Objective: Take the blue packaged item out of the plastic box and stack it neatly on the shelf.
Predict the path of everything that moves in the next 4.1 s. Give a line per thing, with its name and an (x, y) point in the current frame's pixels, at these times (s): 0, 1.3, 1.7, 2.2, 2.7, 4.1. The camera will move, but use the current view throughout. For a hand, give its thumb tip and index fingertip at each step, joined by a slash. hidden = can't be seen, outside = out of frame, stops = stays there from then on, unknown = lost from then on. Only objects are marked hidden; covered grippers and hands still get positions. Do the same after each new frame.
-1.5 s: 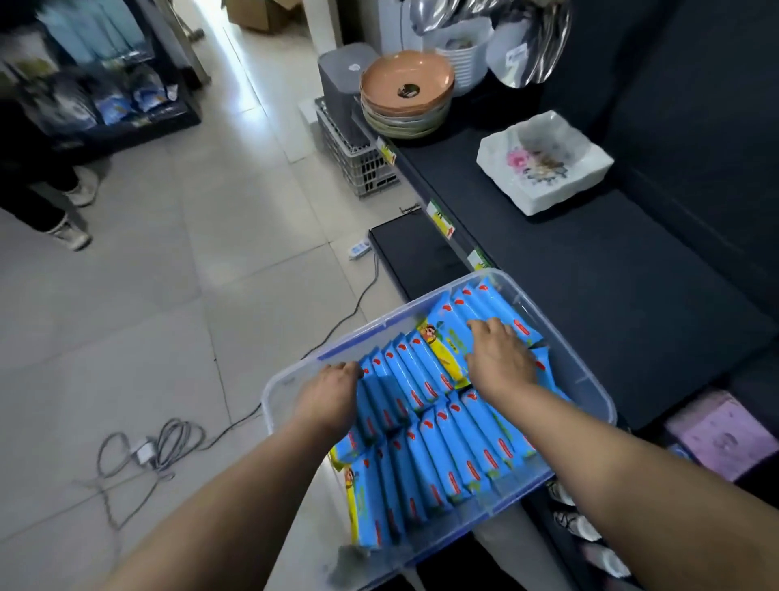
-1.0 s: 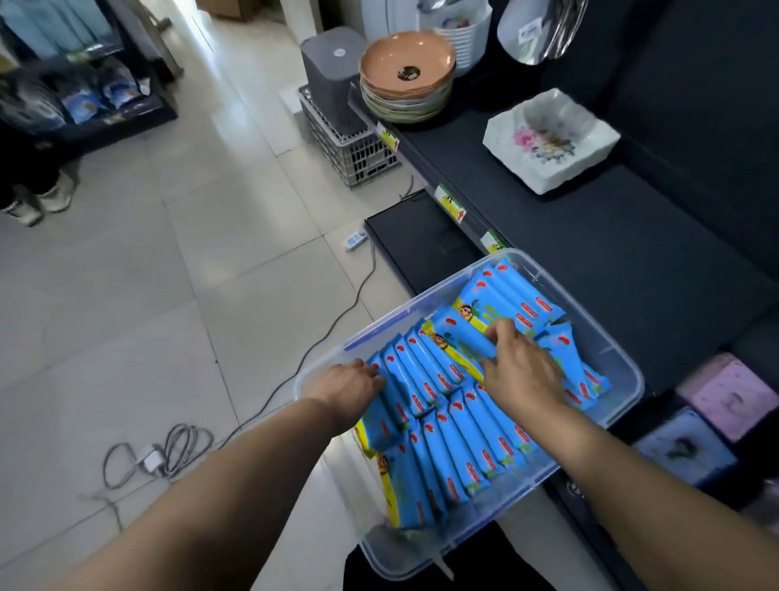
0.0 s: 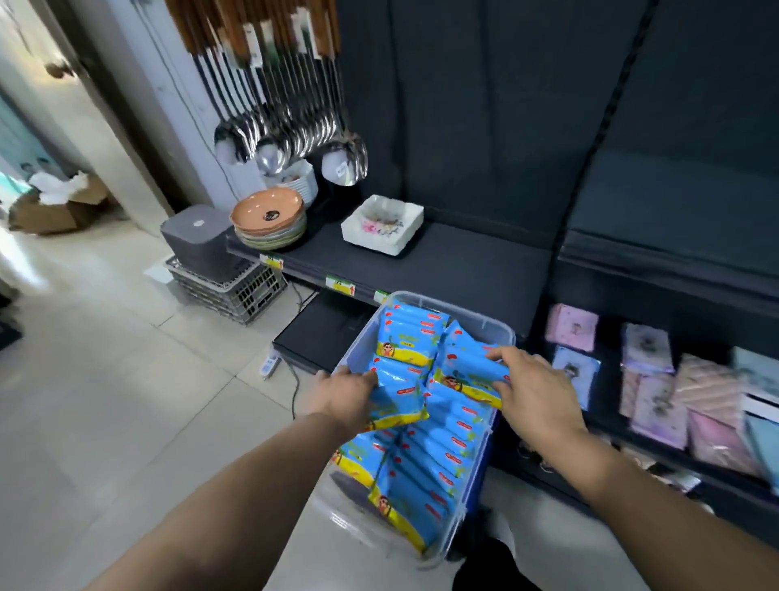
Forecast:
blue and yellow wipes pack: (397, 394) outside outside outside outside hidden
blue and yellow wipes pack: (470, 366) outside outside outside outside outside
left hand: (366, 400)/(373, 380) outside outside outside outside outside
right hand: (495, 380)/(490, 352) outside outside outside outside outside

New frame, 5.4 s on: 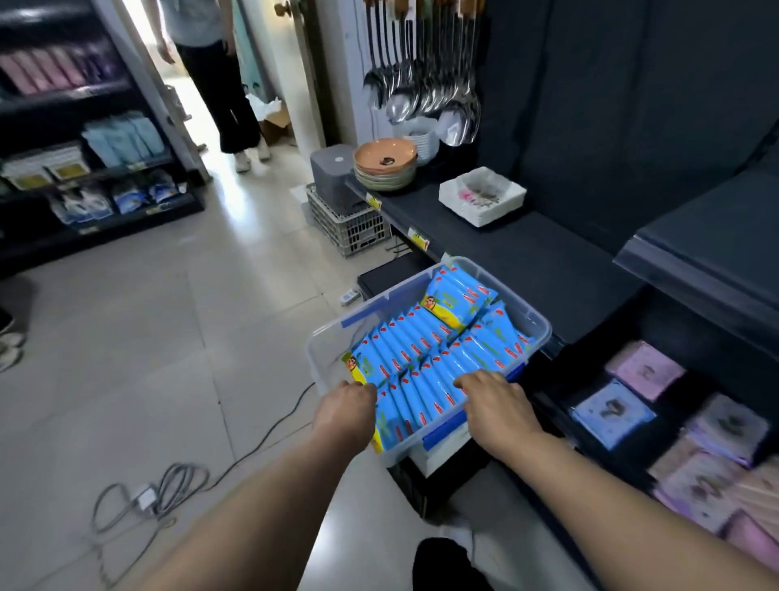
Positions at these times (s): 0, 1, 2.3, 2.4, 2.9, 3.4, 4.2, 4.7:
blue and yellow wipes pack: hidden (377, 354) (392, 331) (403, 326) (569, 333) outside outside outside
blue and yellow wipes pack: hidden (449, 305) (443, 331) (455, 326) (671, 368) outside outside outside
left hand: (358, 406)/(369, 392) (357, 342)/(369, 326) (377, 323)/(380, 312) (389, 316)/(392, 307) (548, 305)/(561, 296) outside outside outside
right hand: (470, 396)/(455, 375) (461, 306)/(463, 294) (463, 346)/(468, 330) (473, 346)/(480, 330) (710, 425)/(736, 395) outside outside outside

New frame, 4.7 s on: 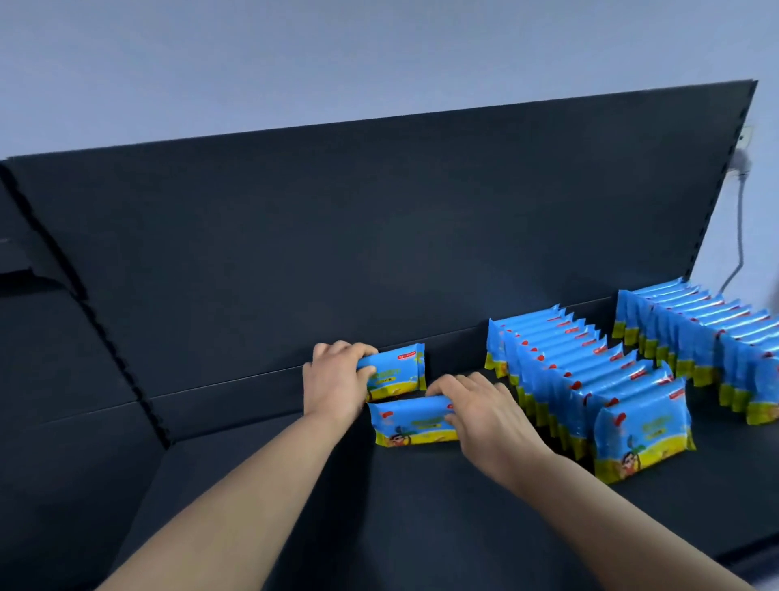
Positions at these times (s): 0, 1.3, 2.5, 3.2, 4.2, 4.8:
blue and yellow wipes pack: (394, 372) (377, 350) hidden hidden hidden hidden
blue and yellow wipes pack: (415, 420) (382, 383) (377, 359) stops
left hand: (370, 360)/(373, 346) (363, 402)/(328, 383) unknown
right hand: (449, 407)/(426, 389) (407, 413)/(419, 370) outside outside unknown

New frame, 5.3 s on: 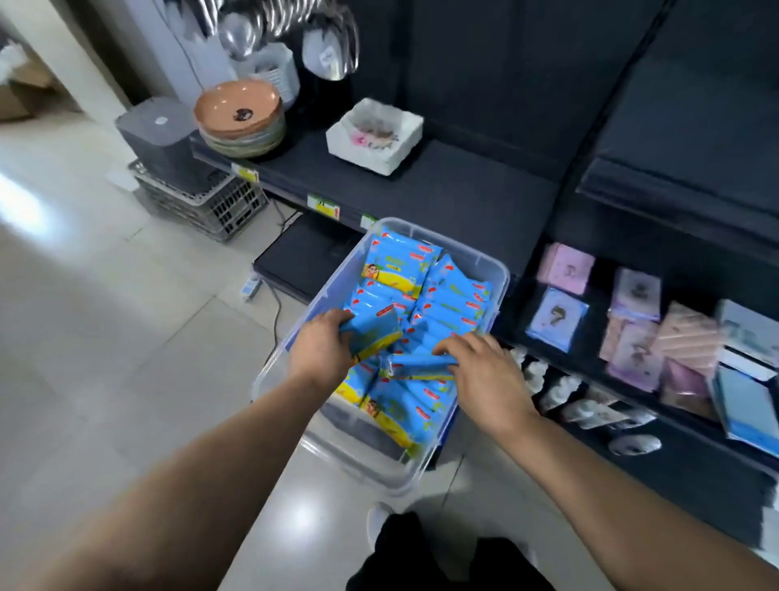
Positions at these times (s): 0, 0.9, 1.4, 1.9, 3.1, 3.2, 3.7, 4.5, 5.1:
blue and yellow wipes pack: (372, 333) outside outside outside outside outside outside hidden hidden
blue and yellow wipes pack: (419, 367) outside outside outside outside outside outside stops
left hand: (346, 332)/(354, 315) outside outside outside outside outside outside (404, 411)/(402, 391) (369, 403)/(384, 377)
right hand: (454, 375)/(436, 355) outside outside outside outside outside outside (578, 345)/(554, 330) (463, 385)/(442, 371)

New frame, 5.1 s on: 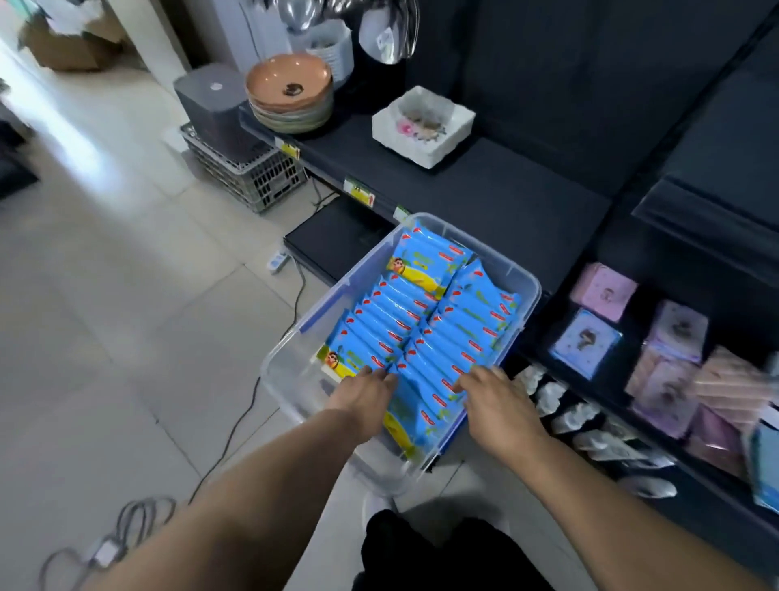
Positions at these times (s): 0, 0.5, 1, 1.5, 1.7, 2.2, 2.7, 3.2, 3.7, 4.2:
blue and yellow wipes pack: (405, 422) (405, 422) (383, 398) (352, 355) (342, 358) (333, 335) (361, 303) (629, 333) outside outside
blue and yellow wipes pack: hidden hidden hidden (422, 374) (422, 374) (415, 375) (430, 342) (723, 394) outside outside
blue and yellow wipes pack: (343, 357) (343, 357) (328, 357) (323, 395) stops
left hand: (373, 400)/(392, 376) (402, 395)/(408, 385) (356, 386)/(365, 379) (338, 363)/(336, 349) (334, 366)/(332, 352) (318, 348)/(316, 339) (337, 315)/(339, 294) (591, 322)/(590, 294) outside outside
right hand: (472, 399)/(452, 380) (470, 384)/(450, 372) (453, 373)/(437, 361) (434, 388)/(433, 373) (431, 391)/(431, 373) (412, 403)/(415, 391) (456, 360)/(443, 334) (762, 414)/(762, 375) outside outside

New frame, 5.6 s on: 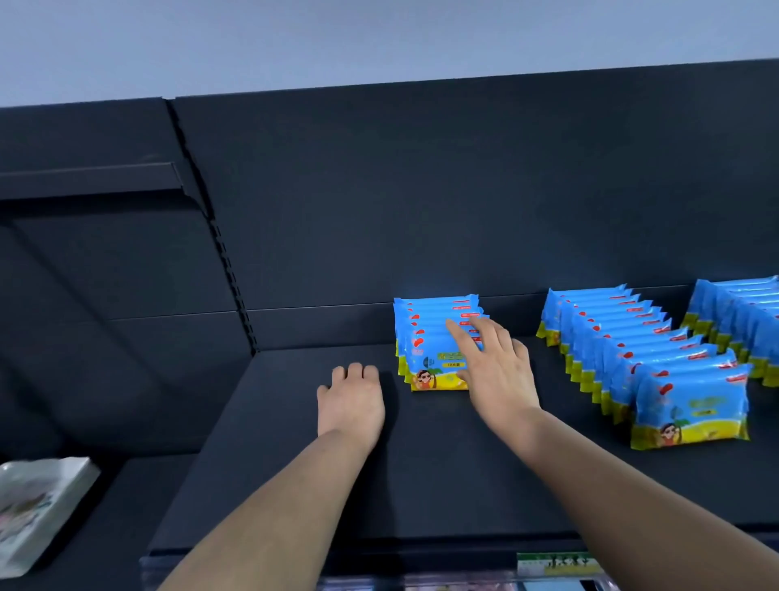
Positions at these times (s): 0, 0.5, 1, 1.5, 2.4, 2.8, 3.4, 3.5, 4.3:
left hand: (357, 390)/(365, 371) (344, 431)/(359, 406) outside outside outside outside outside outside outside
right hand: (465, 381)/(458, 327) (459, 412)/(435, 386) outside outside outside outside outside outside outside

